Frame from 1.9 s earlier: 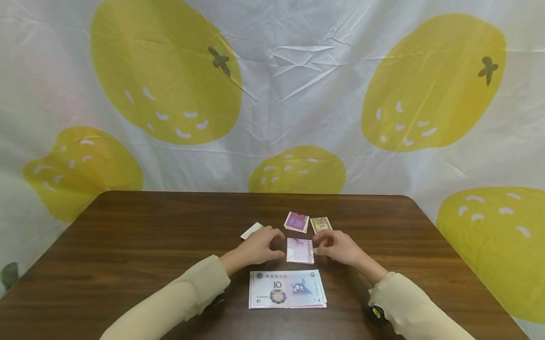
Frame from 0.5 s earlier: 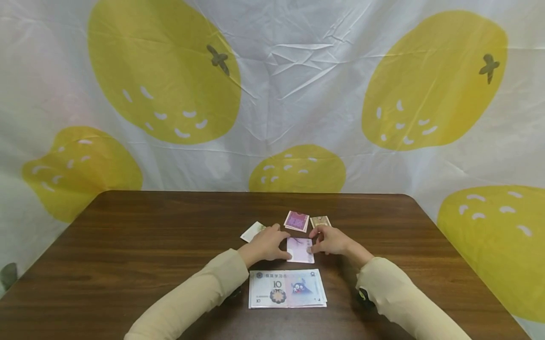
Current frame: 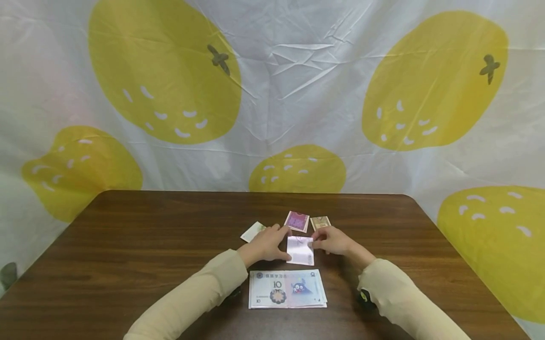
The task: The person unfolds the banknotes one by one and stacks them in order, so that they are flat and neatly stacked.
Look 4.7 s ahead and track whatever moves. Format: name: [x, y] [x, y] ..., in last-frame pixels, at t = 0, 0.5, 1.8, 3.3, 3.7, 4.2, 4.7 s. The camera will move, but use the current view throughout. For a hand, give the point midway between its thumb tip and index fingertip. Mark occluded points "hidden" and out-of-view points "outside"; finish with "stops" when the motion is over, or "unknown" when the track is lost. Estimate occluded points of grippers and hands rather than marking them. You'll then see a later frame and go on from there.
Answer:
pale purple 5 banknote: [300, 250] [300, 244] [304, 234] [304, 239] [298, 235] [296, 242] [296, 251]
left hand: [293, 242] [294, 237] [296, 233] [283, 225] [275, 224] [273, 230] [271, 240]
right hand: [312, 240] [313, 235] [314, 225] [317, 237] stops

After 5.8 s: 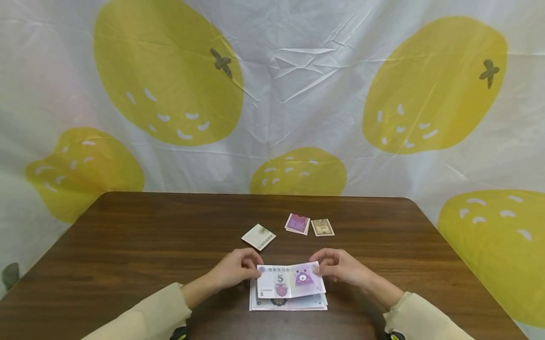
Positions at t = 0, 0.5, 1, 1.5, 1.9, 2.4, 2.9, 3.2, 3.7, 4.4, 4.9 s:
left hand: [265, 265] [265, 269] [265, 271] [264, 272] [264, 273] [263, 260] [254, 242] [250, 240] [249, 236] stops
right hand: [313, 261] [313, 267] [312, 270] [312, 272] [312, 273] [313, 264] [317, 250] [321, 245] [324, 237] [307, 230] [289, 228]

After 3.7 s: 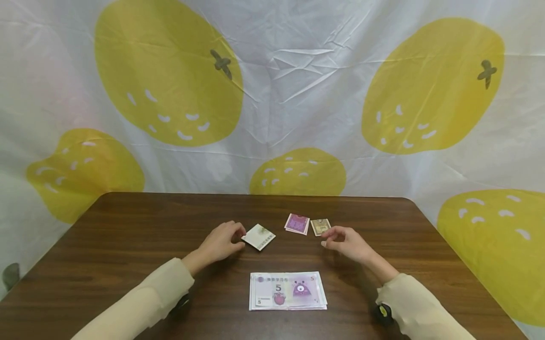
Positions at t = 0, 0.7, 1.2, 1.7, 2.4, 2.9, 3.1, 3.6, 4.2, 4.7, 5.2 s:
pale green 1 banknote: [259, 237] [259, 237] [259, 237] [259, 238] [261, 242] [261, 242] [261, 243] [263, 242] [272, 236] [276, 221] [280, 222]
left hand: [249, 236] [253, 233] [252, 233] [255, 236] [257, 237] [257, 238] [257, 239] [258, 237] [266, 233] [269, 223] [273, 224]
right hand: [323, 237] [307, 230] [289, 228] [280, 230] [278, 237] [278, 239] [279, 239] [279, 239] [288, 231] [290, 231] [295, 231]

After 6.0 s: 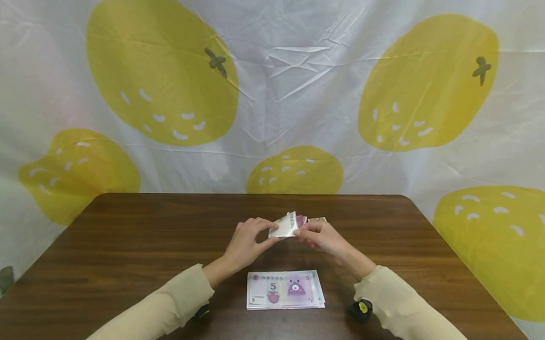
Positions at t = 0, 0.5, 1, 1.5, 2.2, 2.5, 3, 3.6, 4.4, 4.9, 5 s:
pale green 1 banknote: [284, 226] [285, 233] [285, 234] [285, 237] [289, 245] [290, 252] [288, 269] [286, 283] stops
left hand: [281, 230] [275, 226] [268, 223] [265, 221] [266, 235] [267, 242] [264, 257] [262, 269] stops
right hand: [299, 231] [303, 234] [312, 234] [313, 231] [315, 230] [315, 233] [312, 248] [310, 261] stops

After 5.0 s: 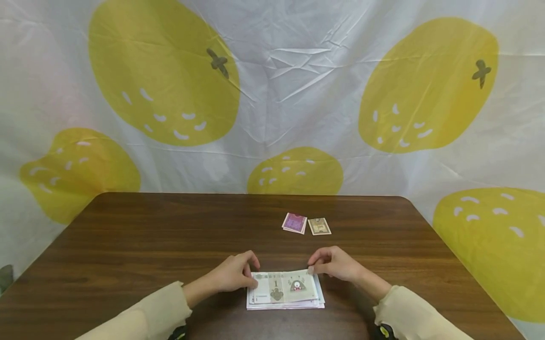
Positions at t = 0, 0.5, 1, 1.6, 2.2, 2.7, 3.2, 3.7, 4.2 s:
left hand: [261, 269] [261, 244] [266, 234] [272, 224] [281, 217] [283, 217] [286, 219] [286, 221] [282, 222]
right hand: [310, 262] [317, 247] [321, 235] [324, 224] [315, 218] [309, 216] [307, 218] stops

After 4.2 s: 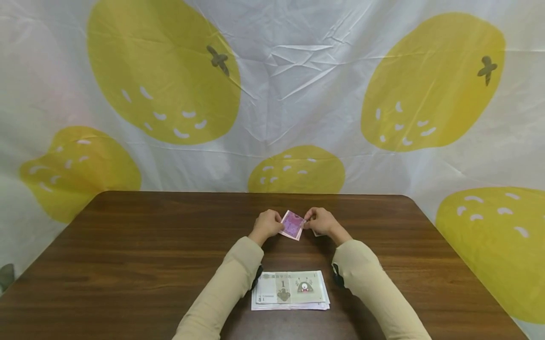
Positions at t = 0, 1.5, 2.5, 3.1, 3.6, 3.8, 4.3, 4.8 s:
magenta 5 jiao banknote: [292, 225] [292, 213] [292, 225] [295, 226] [295, 229] [294, 228] [285, 223] [289, 236]
left hand: [283, 221] [284, 209] [284, 212] [286, 224] [286, 224] [284, 223] [277, 216] [270, 221]
right hand: [306, 220] [304, 220] [308, 227] [309, 224] [311, 222] [311, 221] [310, 229] [314, 232]

